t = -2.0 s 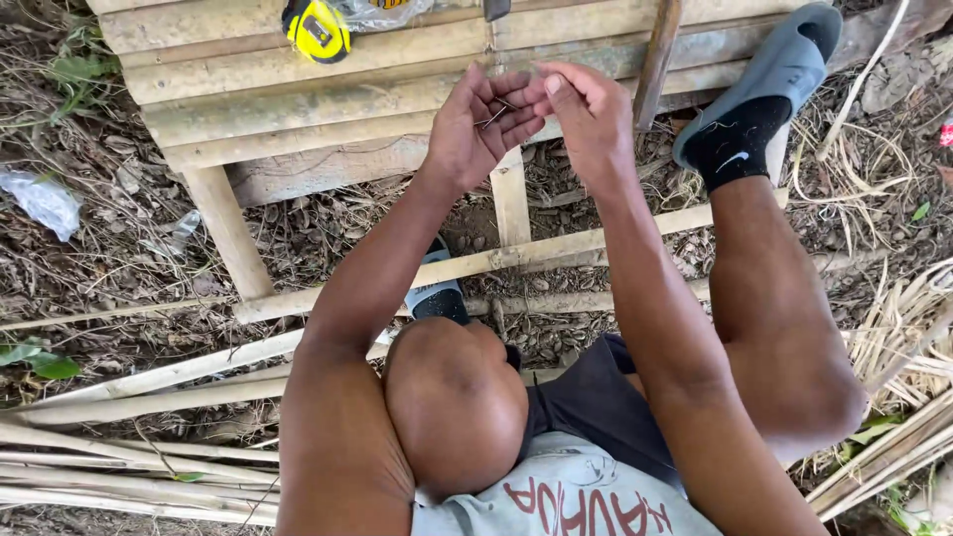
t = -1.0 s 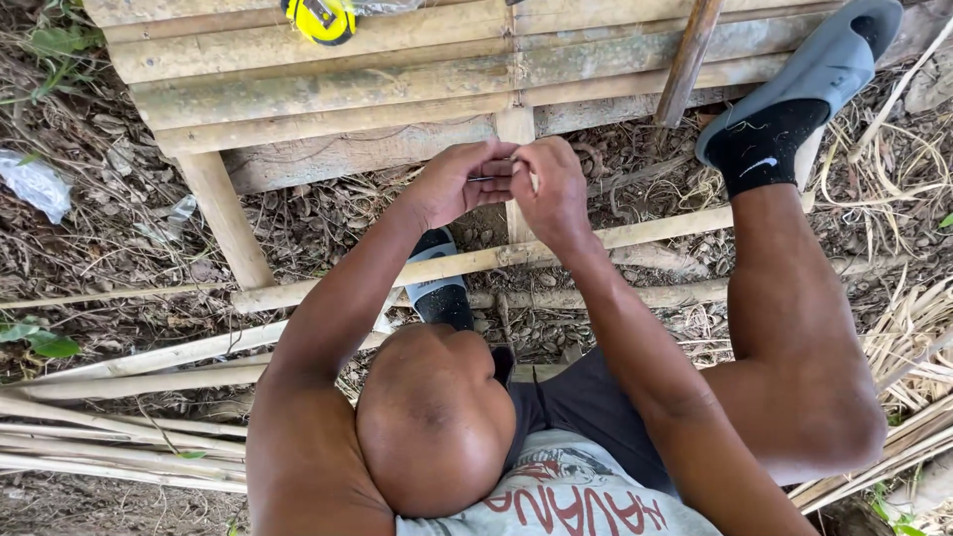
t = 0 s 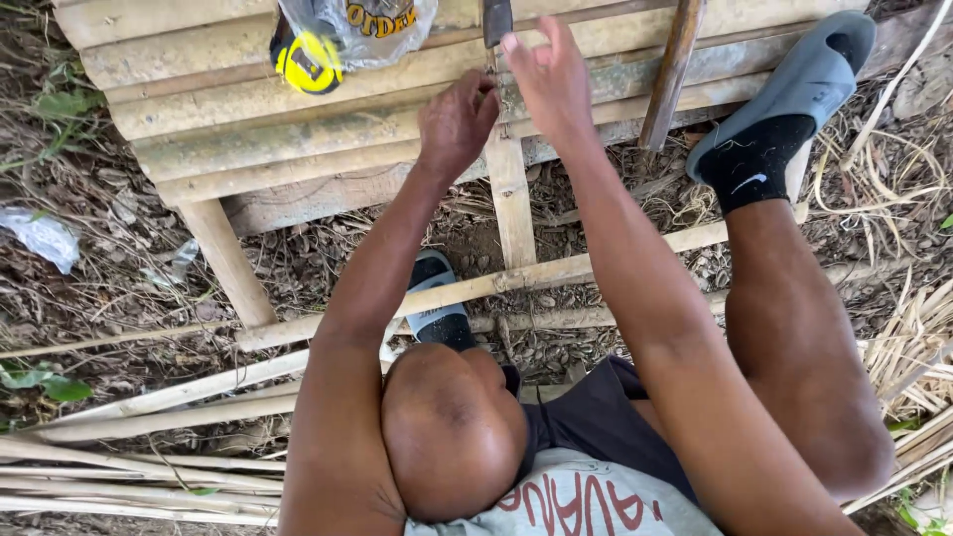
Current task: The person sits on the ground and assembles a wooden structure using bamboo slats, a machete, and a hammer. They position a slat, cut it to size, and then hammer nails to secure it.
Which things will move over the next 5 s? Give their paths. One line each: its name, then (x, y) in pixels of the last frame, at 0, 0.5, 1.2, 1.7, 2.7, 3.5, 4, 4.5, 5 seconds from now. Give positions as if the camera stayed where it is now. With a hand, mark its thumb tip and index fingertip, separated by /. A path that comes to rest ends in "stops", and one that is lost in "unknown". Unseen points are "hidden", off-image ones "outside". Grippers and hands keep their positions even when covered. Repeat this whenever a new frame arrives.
claw hammer with wooden handle: (675, 67) (689, 45) (699, 98) (597, 172) (562, 167) (556, 157) (559, 161) (558, 166) (550, 174)
left hand: (492, 93)/(487, 93) (509, 84)/(509, 81) (515, 92)/(507, 101) (514, 99)/(512, 96) (512, 92)/(510, 91) (414, 106)/(395, 101) (417, 96)/(397, 97) stops
right hand: (508, 47)/(537, 27) outside (698, 67)/(706, 63) (574, 226)/(596, 215) (559, 209)/(576, 203) (552, 204)/(566, 193) (553, 195)/(569, 187) (548, 194)/(566, 190) (540, 196)/(556, 194)

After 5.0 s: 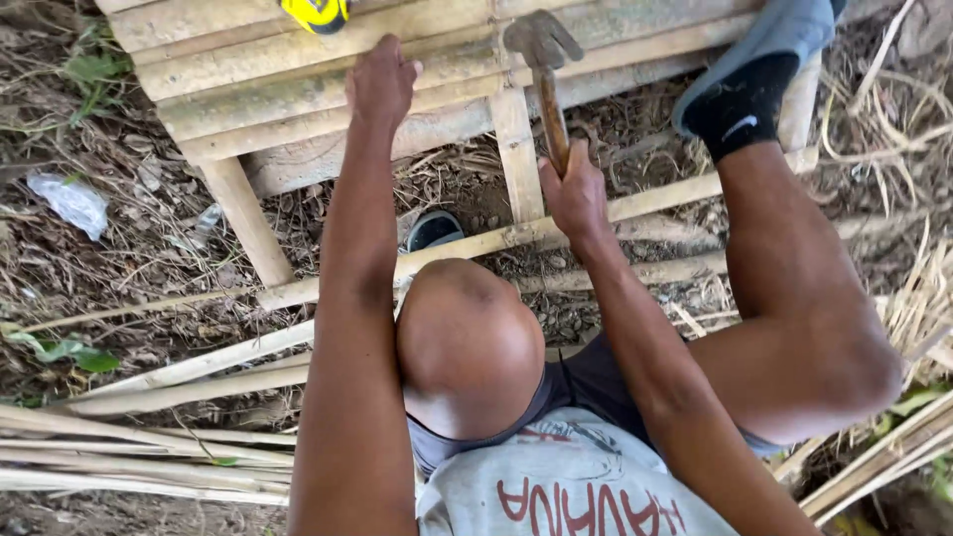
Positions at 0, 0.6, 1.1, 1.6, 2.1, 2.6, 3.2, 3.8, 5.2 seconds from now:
claw hammer with wooden handle: (552, 119) (592, 106) (599, 123) (716, 165) (633, 144) (789, 109) (626, 46) (571, 173) (590, 190)
left hand: (421, 59)/(399, 60) (419, 54)/(396, 58) (415, 60)/(395, 63) (412, 55)/(387, 44) (414, 60)/(390, 64) (415, 68)/(389, 71) (419, 64)/(388, 66) (391, 123)/(374, 134) (369, 244)/(377, 253)
right hand: (544, 152)/(560, 150) (567, 164)/(585, 159) (564, 166)/(583, 161) (605, 170)/(622, 163) (571, 174)/(587, 171) (677, 126)/(704, 108) (580, 100)/(605, 93) (561, 214)/(567, 210) (569, 214)/(579, 209)

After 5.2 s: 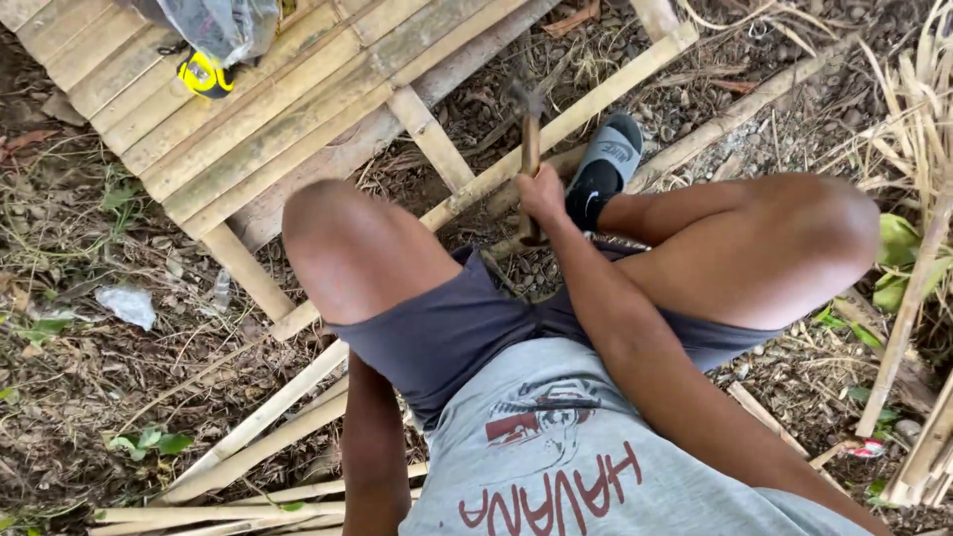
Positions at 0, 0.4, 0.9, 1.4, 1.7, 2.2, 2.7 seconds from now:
claw hammer with wooden handle: (530, 152) (514, 147) (523, 144) (533, 141) (512, 156) (531, 139) (413, 103)
left hand: (353, 248)/(362, 255) (203, 270)/(208, 255) (608, 127)/(645, 119) (645, 194)/(654, 189) (619, 127)/(600, 137) (642, 210)/(632, 208) (631, 256)/(638, 219)
right hand: (520, 178)/(531, 173) (501, 168)/(510, 167) (501, 176)/(515, 170) (516, 173)/(524, 185) (501, 188)/(514, 200) (518, 177)/(528, 184) (430, 167)/(438, 146)

